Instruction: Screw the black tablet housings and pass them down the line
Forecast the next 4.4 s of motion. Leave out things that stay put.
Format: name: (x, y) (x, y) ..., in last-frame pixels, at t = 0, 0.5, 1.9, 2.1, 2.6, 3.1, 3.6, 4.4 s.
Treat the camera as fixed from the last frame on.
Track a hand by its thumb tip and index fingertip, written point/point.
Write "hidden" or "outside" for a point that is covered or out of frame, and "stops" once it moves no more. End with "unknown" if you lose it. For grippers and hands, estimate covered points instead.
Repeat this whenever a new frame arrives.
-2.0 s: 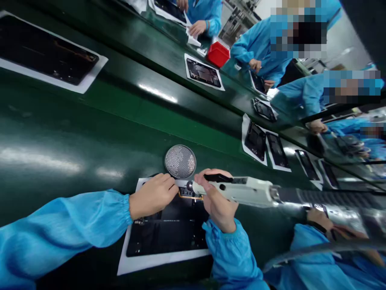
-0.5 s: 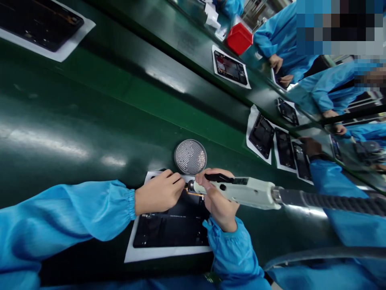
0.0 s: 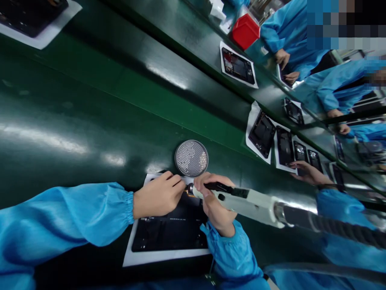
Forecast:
white electric screwdriver: (244, 204) (253, 166) (278, 190) (258, 205) (245, 200) (243, 204) (320, 209) (354, 211)
left hand: (182, 194)/(177, 192) (183, 193)/(182, 191) (180, 196)/(181, 190) (182, 197)/(183, 190) (182, 195)/(182, 190) (181, 196)/(179, 191) (173, 179)/(173, 179) unknown
right hand: (202, 189)/(206, 184) (215, 153)/(222, 148) (228, 174)/(235, 164) (215, 188)/(220, 178) (206, 186)/(209, 177) (200, 186)/(203, 183) (259, 182)/(268, 175) (328, 185)/(333, 185)

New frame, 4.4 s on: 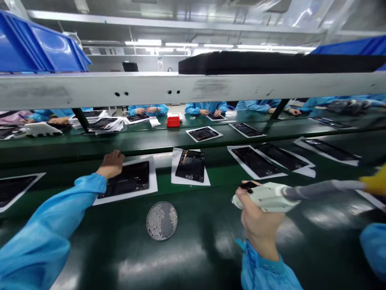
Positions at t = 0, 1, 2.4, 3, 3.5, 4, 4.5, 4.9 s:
white electric screwdriver: (268, 197) (243, 192) (241, 192) (241, 192) (307, 207) (238, 202) (177, 198) (175, 201)
black tablet housing on white sheet: (191, 166) (180, 166) (172, 171) (166, 169) (202, 215) outside outside outside
right hand: (238, 188)/(246, 185) (224, 188)/(227, 184) (222, 189)/(224, 189) (223, 189)/(225, 188) (264, 196)/(278, 192) (210, 200)/(215, 192) (161, 204)/(166, 199) (161, 207)/(165, 203)

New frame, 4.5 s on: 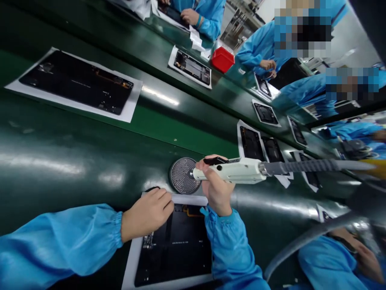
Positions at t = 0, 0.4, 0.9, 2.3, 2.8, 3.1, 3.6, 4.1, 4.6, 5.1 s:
white electric screwdriver: (234, 171) (230, 173) (229, 172) (240, 219) (238, 220) (237, 221) (263, 228) (236, 180) (234, 178) (265, 198)
left hand: (169, 206)/(167, 209) (170, 204)/(168, 210) (170, 205)/(167, 211) (180, 213)/(175, 212) (182, 216)/(175, 217) (180, 217)/(174, 217) (180, 219)/(182, 211) (181, 224)/(184, 211) stops
right hand: (204, 165)/(208, 160) (201, 167)/(204, 163) (199, 167)/(203, 164) (206, 208)/(207, 200) unknown

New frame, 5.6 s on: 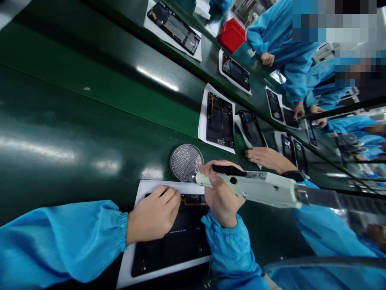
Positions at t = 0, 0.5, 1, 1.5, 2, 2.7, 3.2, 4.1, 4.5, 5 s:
white electric screwdriver: (253, 187) (252, 214) (242, 212) (264, 231) (265, 234) (259, 228) (244, 215) (239, 216) (334, 226) (376, 238)
black tablet housing on white sheet: (174, 232) (174, 232) (174, 232) (174, 232) (174, 232) (174, 232) (174, 232) (174, 232) (178, 230) (184, 231)
left hand: (176, 210)/(181, 199) (177, 209)/(180, 197) (179, 208)/(179, 197) (182, 205)/(174, 204) (181, 203)/(172, 205) (180, 202)/(172, 205) (179, 202)/(172, 205) (179, 202)/(172, 205) (168, 189)/(169, 189) (151, 184)/(161, 179)
right hand: (212, 172)/(218, 164) (206, 200)/(209, 191) (201, 199)/(203, 189) (212, 213)/(214, 200) (211, 219)/(213, 205) (209, 210)/(211, 199) (201, 200)/(205, 192) (196, 201)/(199, 197) (269, 194)/(278, 187) (332, 203)/(333, 201)

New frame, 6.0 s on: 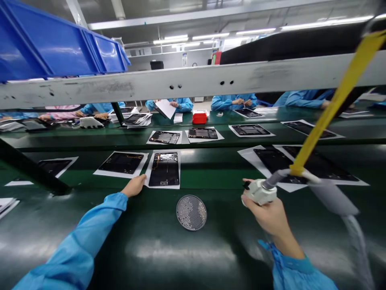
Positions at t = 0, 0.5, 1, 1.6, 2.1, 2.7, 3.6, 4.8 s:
white electric screwdriver: (259, 193) (295, 189) outside (216, 200) (208, 201) (225, 205) (220, 222) (208, 230)
black tablet housing on white sheet: (165, 169) (175, 165) outside outside outside outside stops
left hand: (149, 178)/(148, 177) (169, 165)/(168, 165) (194, 256)/(207, 249) (181, 257)/(181, 262) (181, 259)/(187, 256) (177, 253)/(182, 259) (197, 255)/(196, 258) (200, 273)/(196, 271)
right hand: (242, 194)/(245, 184) (272, 186)/(274, 181) (343, 212)/outside (197, 203)/(198, 197) (194, 205)/(193, 198) (207, 209)/(205, 199) (201, 223)/(199, 213) (195, 233)/(192, 223)

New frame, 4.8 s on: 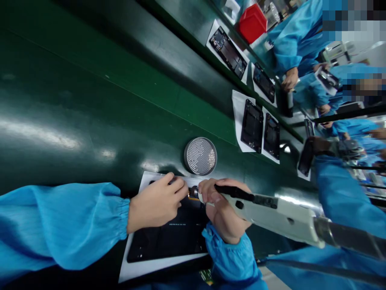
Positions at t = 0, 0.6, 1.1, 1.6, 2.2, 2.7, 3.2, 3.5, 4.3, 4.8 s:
white electric screwdriver: (265, 215) (303, 205) (273, 170) (269, 170) (265, 213) (258, 212) (355, 216) (383, 225) (332, 187) (319, 168)
black tablet housing on white sheet: (171, 226) (171, 226) (171, 226) (171, 226) (171, 226) (171, 226) (171, 226) (175, 223) (236, 59) (264, 66)
left hand: (182, 205)/(176, 200) (183, 200)/(184, 194) (184, 201)/(185, 193) (181, 203)/(186, 192) (181, 199)/(179, 194) (182, 200)/(178, 196) (165, 183)/(170, 186) (162, 176)/(166, 177) (199, 55)/(198, 45) (227, 129)/(225, 124)
right hand: (213, 193)/(222, 186) (239, 179)/(245, 171) (227, 159)/(235, 152) (226, 160)/(235, 153) (212, 193)/(221, 183) (206, 194)/(215, 187) (277, 184)/(292, 176) (313, 191)/(330, 188) (311, 169)/(311, 170) (316, 162)/(301, 156)

